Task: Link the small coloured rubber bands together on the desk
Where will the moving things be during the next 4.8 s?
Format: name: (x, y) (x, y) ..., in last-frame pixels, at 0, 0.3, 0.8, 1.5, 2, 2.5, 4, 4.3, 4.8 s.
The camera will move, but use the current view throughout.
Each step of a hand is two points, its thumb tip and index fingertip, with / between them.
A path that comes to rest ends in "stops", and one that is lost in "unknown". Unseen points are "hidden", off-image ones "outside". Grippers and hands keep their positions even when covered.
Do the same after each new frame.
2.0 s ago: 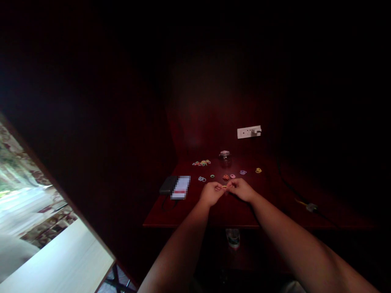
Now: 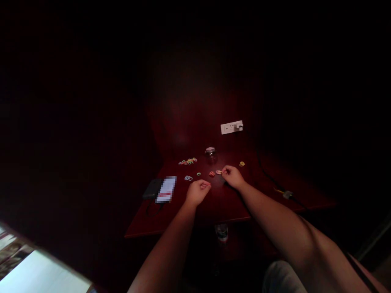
yellow rubber band: (221, 172) (240, 159) (243, 158) (239, 163) (238, 147) (236, 147) (238, 160) stops
right hand: (223, 174)/(224, 175) (242, 160)/(242, 163) (243, 157)/(244, 161) (240, 162)/(242, 164) (239, 147)/(236, 150) (235, 147)/(237, 149) (239, 160)/(242, 162) (240, 158)/(242, 160) (225, 160)/(230, 164)

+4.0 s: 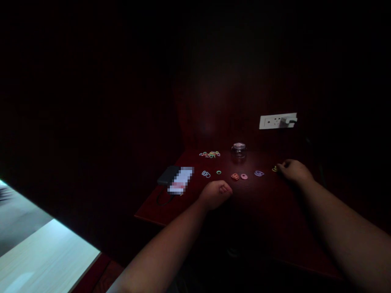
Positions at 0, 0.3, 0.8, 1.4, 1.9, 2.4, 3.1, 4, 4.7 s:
blue rubber band: hidden hidden hidden hidden hidden hidden (220, 158) (240, 177) (239, 178)
left hand: (230, 193)/(231, 193) (231, 191)/(231, 192) (232, 190)/(230, 192) (225, 173)/(225, 172) (207, 159)/(207, 158) (208, 160)/(208, 160) (221, 158)/(219, 156) (238, 179)/(237, 175) (237, 179)/(238, 177)
right hand: (277, 166)/(282, 169) (280, 163)/(283, 167) (259, 162)/(265, 169) (233, 196)/(238, 199) (231, 198)/(233, 202) (231, 198)/(232, 202) (231, 197)/(235, 201) (241, 180)/(239, 177) (241, 180)/(241, 178)

